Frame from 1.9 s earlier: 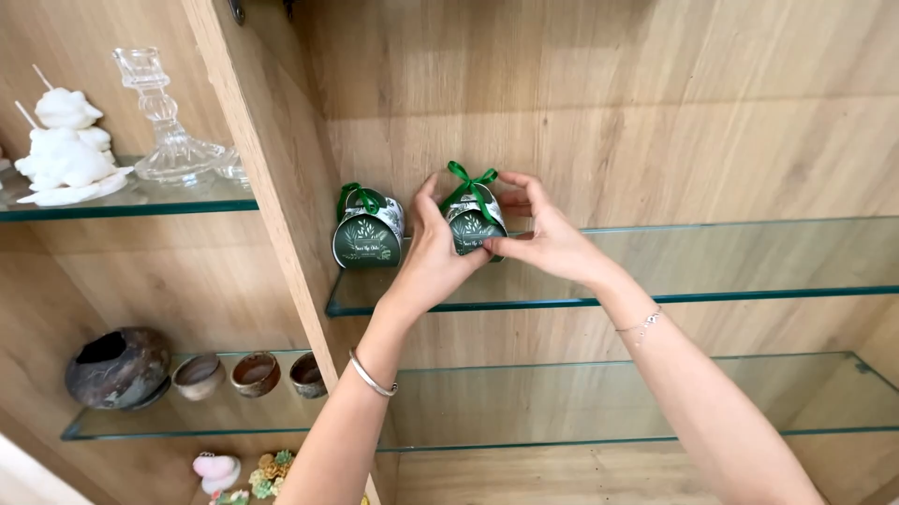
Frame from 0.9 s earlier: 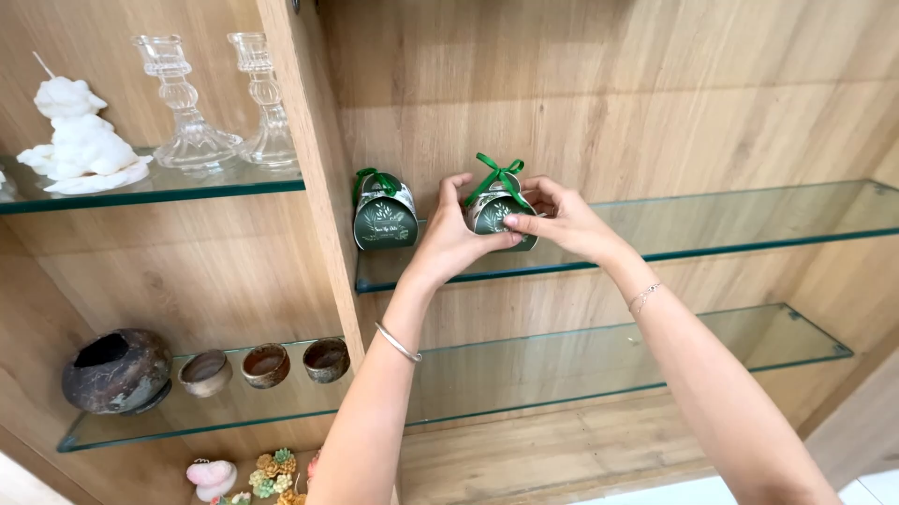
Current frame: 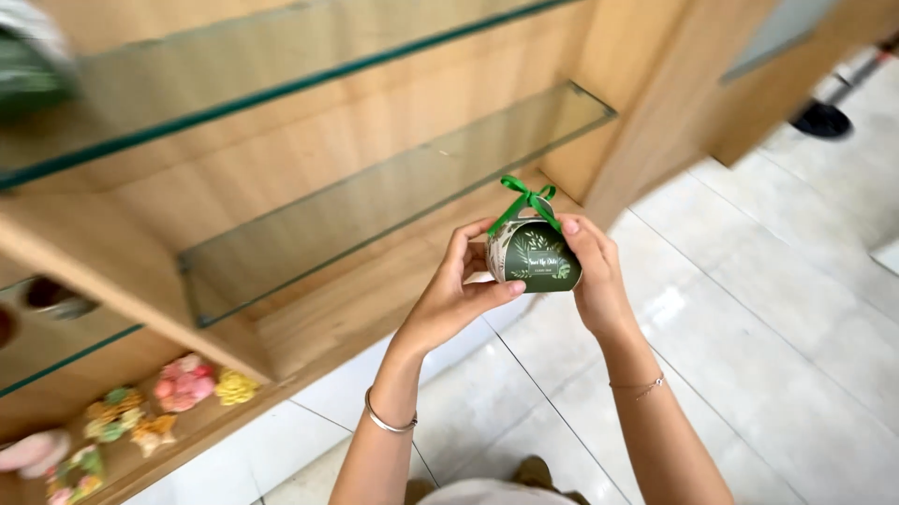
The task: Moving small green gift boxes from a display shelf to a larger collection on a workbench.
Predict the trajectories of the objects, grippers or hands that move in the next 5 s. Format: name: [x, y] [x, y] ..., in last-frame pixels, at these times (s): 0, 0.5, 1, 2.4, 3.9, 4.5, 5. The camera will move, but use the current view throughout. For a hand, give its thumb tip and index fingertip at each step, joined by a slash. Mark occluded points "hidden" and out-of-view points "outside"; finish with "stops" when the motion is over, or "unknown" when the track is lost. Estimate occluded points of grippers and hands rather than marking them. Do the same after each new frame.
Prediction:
green gift box with ribbon bow: [534, 252] [744, 301] [808, 276] outside outside outside outside
left hand: [519, 287]/[498, 222] [727, 313]/[714, 275] [804, 276]/[789, 252] outside outside outside outside
right hand: [571, 221]/[542, 220] [756, 320]/[776, 287] [814, 290]/[841, 272] outside outside outside outside

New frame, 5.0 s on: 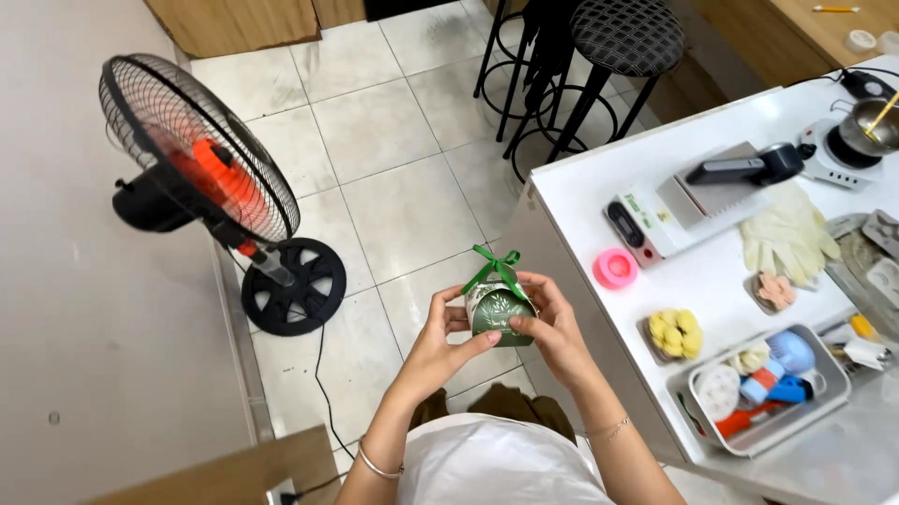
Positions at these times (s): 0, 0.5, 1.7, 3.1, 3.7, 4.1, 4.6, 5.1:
green gift box with ribbon bow: [499, 309] [441, 117] outside outside outside outside outside outside
left hand: [496, 338]/[463, 288] [441, 154]/[423, 141] outside outside outside outside outside outside
right hand: [515, 320]/[514, 276] [456, 143]/[458, 120] outside outside outside outside outside outside

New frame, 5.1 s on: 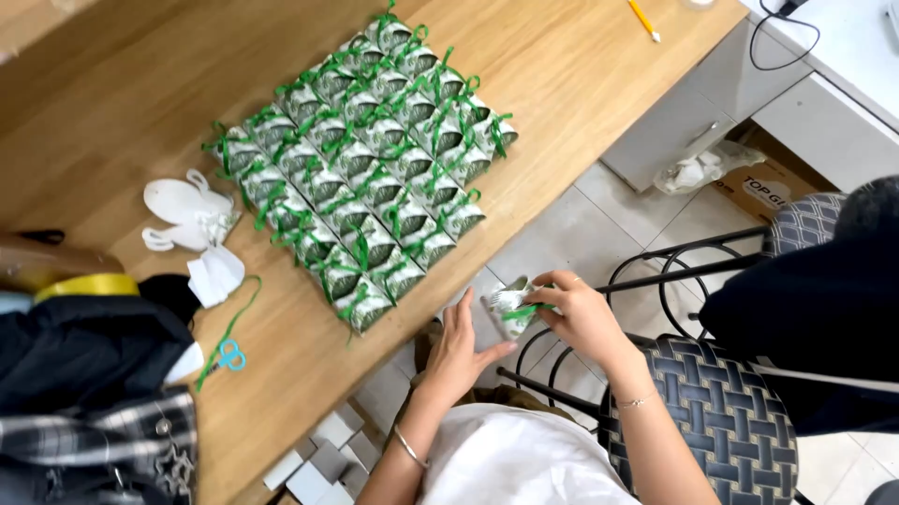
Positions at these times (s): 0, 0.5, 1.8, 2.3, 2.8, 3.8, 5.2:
green gift box with ribbon bow: [514, 309] [506, 193] [488, 174] [487, 171] [481, 206] hidden hidden
left hand: [513, 347]/[466, 285] [497, 279]/[478, 241] [562, 234]/[531, 199] [533, 234]/[523, 238] [436, 361]/[423, 362] outside outside
right hand: [543, 315]/[526, 300] [523, 206]/[510, 192] [498, 186]/[486, 177] [497, 184]/[486, 170] [395, 301]/[362, 309] outside outside

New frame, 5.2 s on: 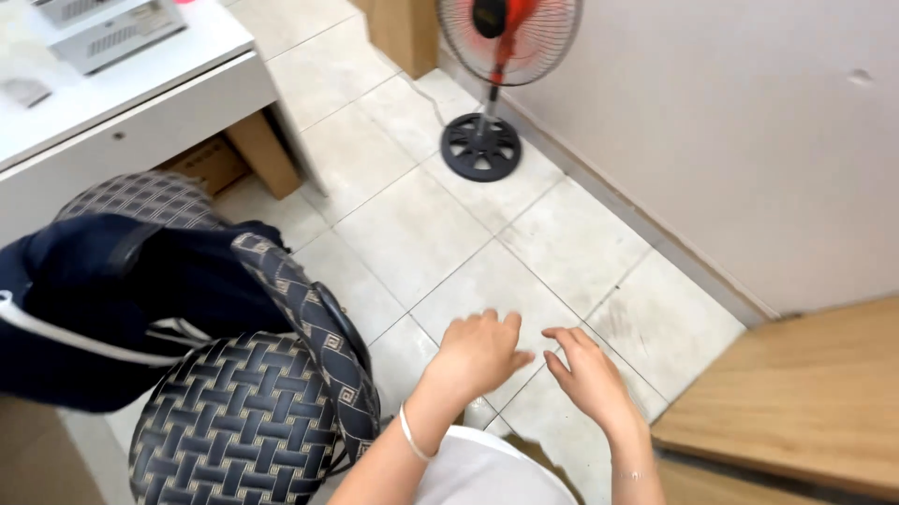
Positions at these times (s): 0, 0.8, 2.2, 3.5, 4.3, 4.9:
left hand: [529, 360]/[506, 334] [464, 171]/[440, 160] outside outside outside outside
right hand: [547, 355]/[546, 335] [494, 143]/[483, 136] outside outside outside outside

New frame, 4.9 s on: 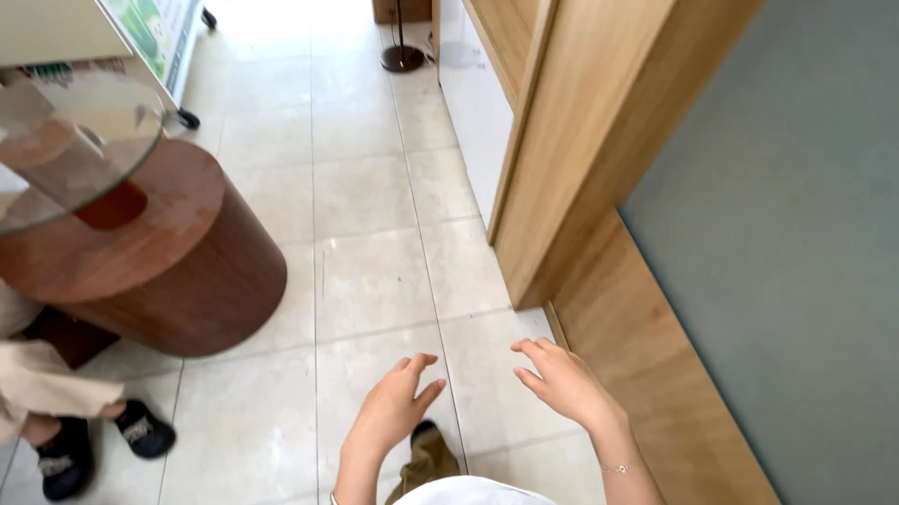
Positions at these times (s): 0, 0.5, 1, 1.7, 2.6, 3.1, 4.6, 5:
left hand: [441, 378]/[431, 361] [418, 213]/[412, 208] [418, 82]/[412, 83] outside outside outside outside outside
right hand: [517, 368]/[516, 349] [462, 207]/[463, 200] [458, 71]/[458, 69] outside outside outside outside outside

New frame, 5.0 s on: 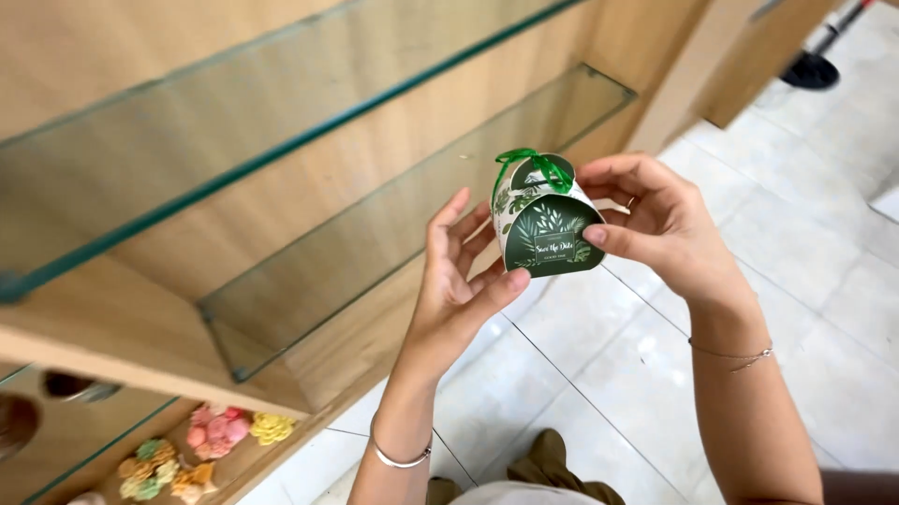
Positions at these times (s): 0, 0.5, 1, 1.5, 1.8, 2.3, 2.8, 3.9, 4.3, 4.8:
green gift box with ribbon bow: [545, 222] [750, 272] [869, 255] outside outside outside outside outside outside outside
left hand: [524, 278]/[464, 187] [747, 294]/[702, 241] [862, 264]/[843, 222] outside outside outside outside outside outside outside
right hand: [590, 234]/[585, 175] [811, 260]/[802, 234] outside outside outside outside outside outside outside outside

